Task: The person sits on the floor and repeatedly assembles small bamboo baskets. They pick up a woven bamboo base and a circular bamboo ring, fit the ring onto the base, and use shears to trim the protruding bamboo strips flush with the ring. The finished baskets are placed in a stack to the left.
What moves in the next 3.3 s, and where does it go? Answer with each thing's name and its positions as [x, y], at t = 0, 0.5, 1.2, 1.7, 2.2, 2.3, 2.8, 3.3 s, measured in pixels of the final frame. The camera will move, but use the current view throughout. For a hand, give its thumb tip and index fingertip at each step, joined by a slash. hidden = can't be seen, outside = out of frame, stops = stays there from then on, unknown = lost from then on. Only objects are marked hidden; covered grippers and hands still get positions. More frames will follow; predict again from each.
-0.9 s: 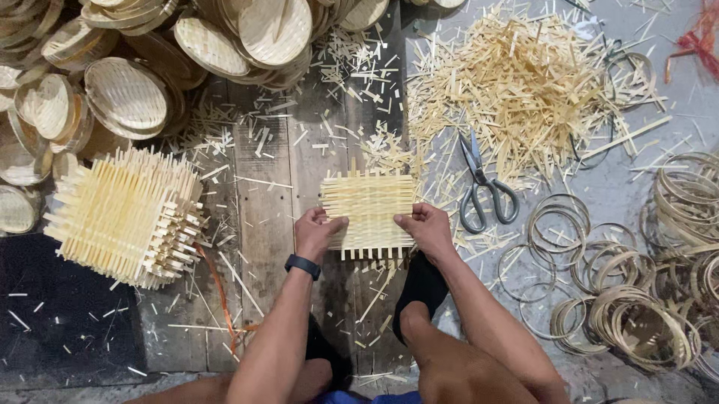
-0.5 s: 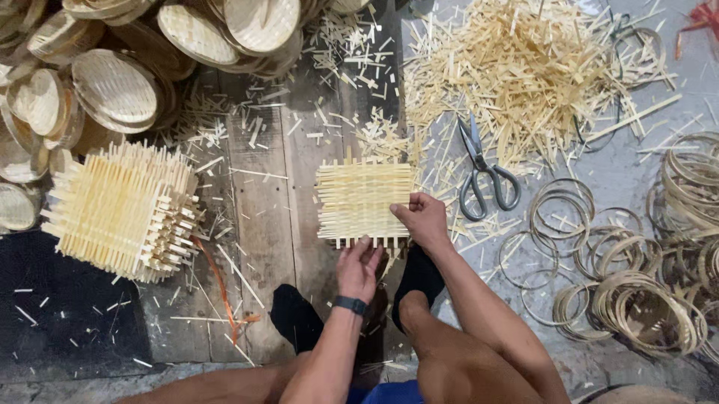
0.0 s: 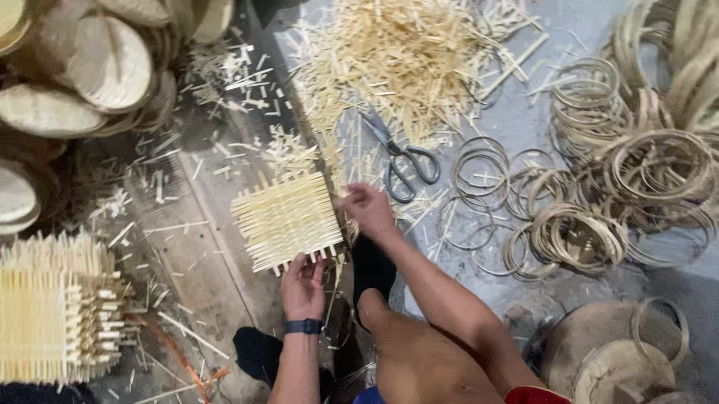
thin bamboo ring: hidden [539, 191] [318, 278] [308, 281] [303, 252] [299, 258] [272, 243] [283, 214]
left hand: [300, 256]/[297, 257] [333, 281]/[336, 288] [225, 201]/[287, 227] [225, 216]/[265, 239] [245, 219]/[260, 233] [255, 215]/[257, 236] [224, 213]/[233, 221] [252, 219]/[246, 214]
right hand: [348, 202]/[355, 189] [499, 175]/[512, 171] [273, 263]/[276, 240] [261, 262]/[266, 249] [331, 198]/[324, 218] [322, 201]/[324, 225] [306, 207]/[308, 217] [309, 199]/[312, 188]

